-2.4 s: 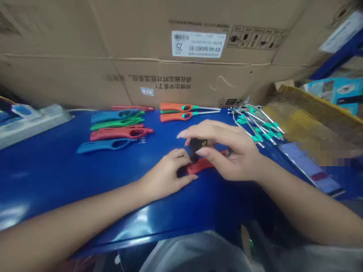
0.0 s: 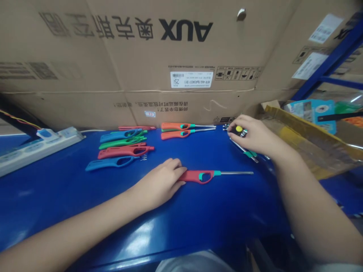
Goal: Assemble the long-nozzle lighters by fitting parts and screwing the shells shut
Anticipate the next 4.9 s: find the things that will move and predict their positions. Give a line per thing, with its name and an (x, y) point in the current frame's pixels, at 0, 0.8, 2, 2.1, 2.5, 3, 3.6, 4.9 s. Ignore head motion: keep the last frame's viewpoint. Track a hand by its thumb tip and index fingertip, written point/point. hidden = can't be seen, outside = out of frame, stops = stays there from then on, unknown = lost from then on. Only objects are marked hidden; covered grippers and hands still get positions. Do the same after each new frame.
black and yellow screwdriver: (238, 131) (241, 152) stops
assembled red long-nozzle lighter: (201, 177) (179, 133) (180, 132) (180, 132) (181, 132) (181, 131) (179, 134) (179, 134)
red lighter shell half: (129, 150) hidden hidden hidden hidden hidden (135, 147) (181, 178)
red lighter shell half: hidden hidden hidden hidden hidden hidden (135, 150) (183, 181)
left hand: (183, 180)/(188, 173) (171, 136)/(170, 136) (172, 132)/(171, 131) (172, 132)/(171, 131) (172, 132)/(170, 131) (176, 136)/(176, 129) (146, 149)/(142, 147) (180, 188)/(188, 175)
right hand: (231, 133)/(230, 133) (236, 151)/(234, 152) (240, 153)/(231, 149) (240, 153)/(231, 148) (240, 153)/(232, 149) (238, 154)/(231, 149) (242, 153)/(235, 149) (196, 184)/(197, 183)

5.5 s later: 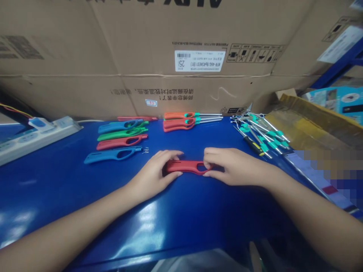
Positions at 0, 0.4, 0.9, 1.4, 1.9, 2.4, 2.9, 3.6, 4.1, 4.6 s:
red lighter shell half: (188, 165) (194, 157) (193, 184) (191, 180) (192, 179) (192, 179) (192, 182) (196, 178) (196, 178) (193, 178)
red lighter shell half: (188, 169) (187, 167) (190, 164) (191, 164) (191, 163) (192, 163) (192, 163) (192, 163) (187, 163) (187, 163)
left hand: (180, 171)/(183, 154) (179, 171)/(180, 150) (178, 171)/(183, 159) (176, 175)/(184, 171) (178, 176)/(186, 170) (179, 176)/(186, 169) (177, 178)/(186, 168) (181, 177)/(187, 168) (186, 188)/(192, 175) (184, 185)/(189, 174)
right hand: (207, 173)/(210, 172) (212, 152)/(216, 158) (209, 178)/(223, 175) (206, 174)/(208, 172) (206, 171)/(209, 170) (207, 169)/(211, 173) (207, 173)/(210, 173) (224, 140)/(217, 135) (252, 135)/(253, 135) (253, 131)/(256, 132)

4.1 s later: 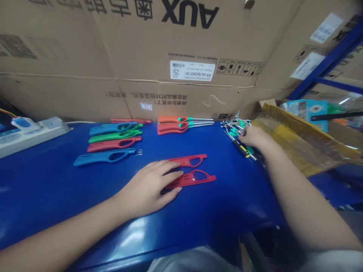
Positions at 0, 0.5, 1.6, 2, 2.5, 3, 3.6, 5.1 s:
red lighter shell half: (188, 179) (185, 178) (181, 178) (181, 179) (174, 179) stops
metal nozzle tube with wires: hidden hidden (239, 127) (237, 123) (226, 137) (198, 159) (194, 172) (205, 164)
left hand: (179, 188)/(185, 176) (177, 186)/(182, 175) (167, 184)/(173, 178) (167, 184)/(172, 180) (162, 185)/(161, 183) (170, 173)/(174, 172) (176, 182)/(181, 170) (172, 171)/(177, 172)
right hand: (240, 139)/(241, 139) (240, 136)/(243, 136) (238, 131)/(239, 128) (236, 126)/(237, 125) (213, 138)/(226, 144) (196, 163)/(188, 159) (193, 175)/(187, 174) (198, 167)/(207, 168)

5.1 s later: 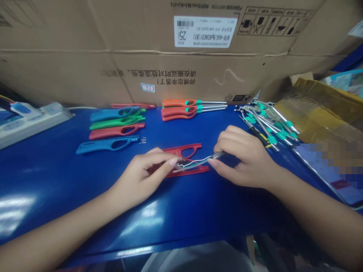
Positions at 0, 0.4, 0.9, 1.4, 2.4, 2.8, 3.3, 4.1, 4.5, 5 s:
metal nozzle tube with wires: (217, 156) (213, 162) (212, 165) (212, 166) (212, 167) (212, 167) (212, 167) (212, 167) (212, 165) (209, 163)
left hand: (177, 163)/(183, 163) (178, 162)/(179, 157) (177, 168)/(185, 163) (176, 170)/(182, 165) (175, 175)/(180, 164) (175, 175)/(180, 166) (175, 175)/(178, 167) (176, 176)/(181, 166) (176, 175)/(179, 170) (174, 175)/(179, 170)
right hand: (208, 160)/(219, 161) (208, 167)/(217, 166) (207, 172)/(215, 170) (207, 172)/(214, 171) (207, 172)/(217, 171) (208, 172)/(217, 172) (207, 174)/(217, 173) (208, 172)/(218, 172) (206, 170)/(216, 170) (207, 163)/(211, 166)

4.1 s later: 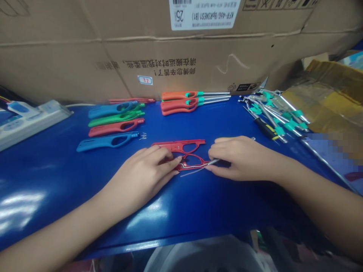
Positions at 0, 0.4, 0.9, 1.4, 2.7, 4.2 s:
left hand: (178, 171)/(183, 161) (178, 171)/(181, 165) (175, 170)/(180, 166) (177, 170)/(181, 164) (181, 175)/(190, 163) (181, 176)/(191, 171)
right hand: (210, 167)/(221, 166) (208, 165)/(219, 164) (209, 158)/(214, 160) (208, 159)/(216, 160) (209, 175)/(206, 174) (204, 164)/(204, 166)

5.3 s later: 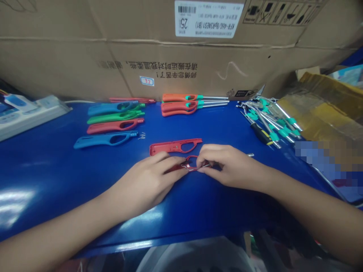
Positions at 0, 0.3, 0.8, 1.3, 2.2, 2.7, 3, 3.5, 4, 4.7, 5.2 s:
red lighter shell half: (181, 165) (182, 166) (181, 166) (182, 165) (185, 165) (185, 165) (185, 165) (185, 164) (181, 166) (177, 171) (177, 172)
metal nozzle tube with wires: (212, 164) (212, 164) (211, 164) (212, 164) (225, 162) (224, 161) (221, 162) (223, 161) (212, 163) hidden hidden
small green plastic trigger: hidden hidden hidden hidden hidden (205, 133) (202, 133) (210, 135) (196, 159) (192, 166) (191, 166)
left hand: (177, 176)/(191, 169) (178, 176)/(191, 169) (178, 177)/(191, 170) (177, 175)/(191, 170) (179, 183)/(199, 172) (180, 186)/(200, 180) (181, 188)/(200, 183) (177, 180)/(193, 175) (179, 172)/(187, 161) (178, 174)/(188, 165) (179, 175)/(187, 166)
right hand: (201, 169)/(199, 170) (202, 169)/(199, 169) (202, 169)/(198, 170) (201, 171)/(197, 172) (254, 116)/(253, 116) (224, 129)/(226, 131) (213, 140)/(200, 137) (214, 138)/(217, 138) (204, 160)/(201, 162) (202, 167)/(200, 170) (203, 169)/(201, 172)

